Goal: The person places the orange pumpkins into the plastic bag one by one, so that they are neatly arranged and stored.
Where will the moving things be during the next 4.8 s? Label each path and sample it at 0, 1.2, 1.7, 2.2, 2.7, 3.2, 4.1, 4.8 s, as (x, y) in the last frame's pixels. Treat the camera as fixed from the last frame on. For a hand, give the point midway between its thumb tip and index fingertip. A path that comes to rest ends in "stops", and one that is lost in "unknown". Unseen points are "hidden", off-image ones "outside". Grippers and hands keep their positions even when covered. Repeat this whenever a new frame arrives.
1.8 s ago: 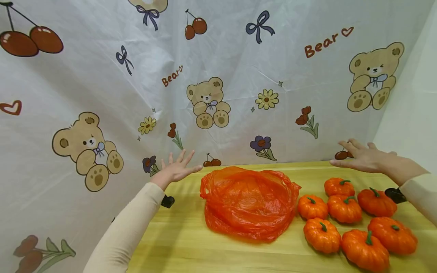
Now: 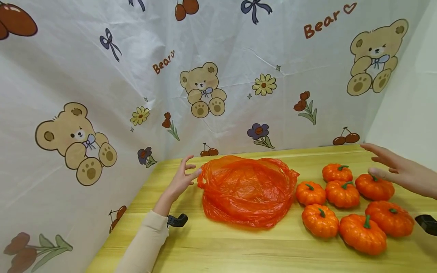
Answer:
small orange pumpkin: (390, 218) (390, 218) (390, 218) (391, 216) (389, 203) (371, 185) (330, 162) (296, 154)
left hand: (200, 162) (211, 173) stops
right hand: (368, 155) (382, 199) (388, 211) (392, 209) (389, 196) (370, 177) (331, 159) (294, 151)

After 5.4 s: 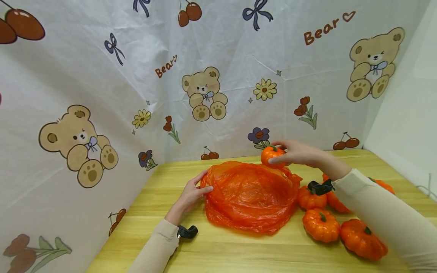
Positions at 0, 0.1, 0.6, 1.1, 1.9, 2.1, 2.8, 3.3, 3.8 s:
small orange pumpkin: (274, 157) (268, 158) (246, 160) (237, 163) (225, 172) (225, 173) (220, 177) stops
right hand: (272, 154) (267, 155) (245, 160) (237, 163) (226, 173) (226, 173) (224, 175) (228, 176) (231, 175)

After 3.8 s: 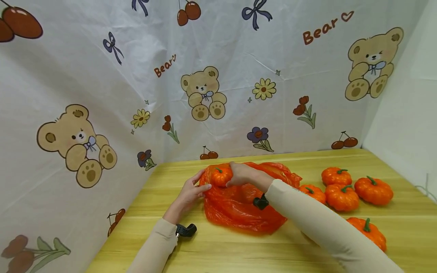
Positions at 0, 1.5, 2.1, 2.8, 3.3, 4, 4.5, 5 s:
right hand: (230, 175) (276, 176) (309, 189) (341, 204) (351, 215) (360, 227) (365, 230) (364, 230)

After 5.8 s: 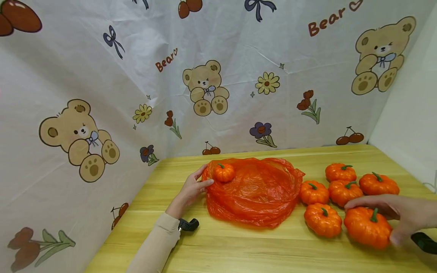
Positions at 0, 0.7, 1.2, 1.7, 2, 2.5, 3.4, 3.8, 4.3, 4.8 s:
small orange pumpkin: (368, 227) (347, 198) (318, 178) (295, 166) (282, 161) (260, 160) (247, 161) (244, 164) stops
right hand: (369, 219) (349, 192) (322, 173) (297, 164) (283, 160) (260, 159) (247, 160) (245, 163) stops

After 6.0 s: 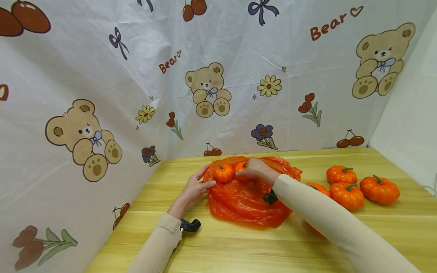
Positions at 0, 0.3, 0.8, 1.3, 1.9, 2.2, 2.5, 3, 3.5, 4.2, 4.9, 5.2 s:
small orange pumpkin: (324, 222) (324, 222) (324, 222) (324, 222) (324, 222) (324, 222) (324, 222) (324, 222) (327, 223) (332, 227) (329, 221) (319, 205)
right hand: (246, 172) (250, 170) (252, 171) (264, 174) (281, 184) (293, 187) (306, 195) (323, 206) (326, 218) (336, 226) (332, 217) (322, 202)

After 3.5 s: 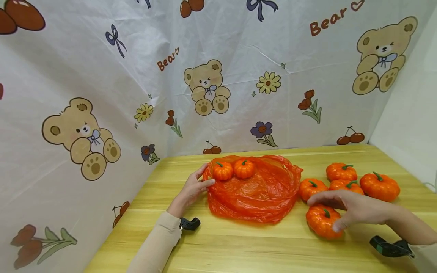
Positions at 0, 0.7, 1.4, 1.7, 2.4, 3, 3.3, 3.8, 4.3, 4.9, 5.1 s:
small orange pumpkin: (324, 221) (329, 225) (327, 220) (317, 203) (291, 175) (279, 156) (271, 157) (264, 162) (263, 165) (265, 168) (264, 169)
right hand: (326, 215) (335, 224) (331, 214) (322, 200) (296, 173) (282, 157) (273, 159) (267, 164) (269, 165) (272, 169) (272, 170)

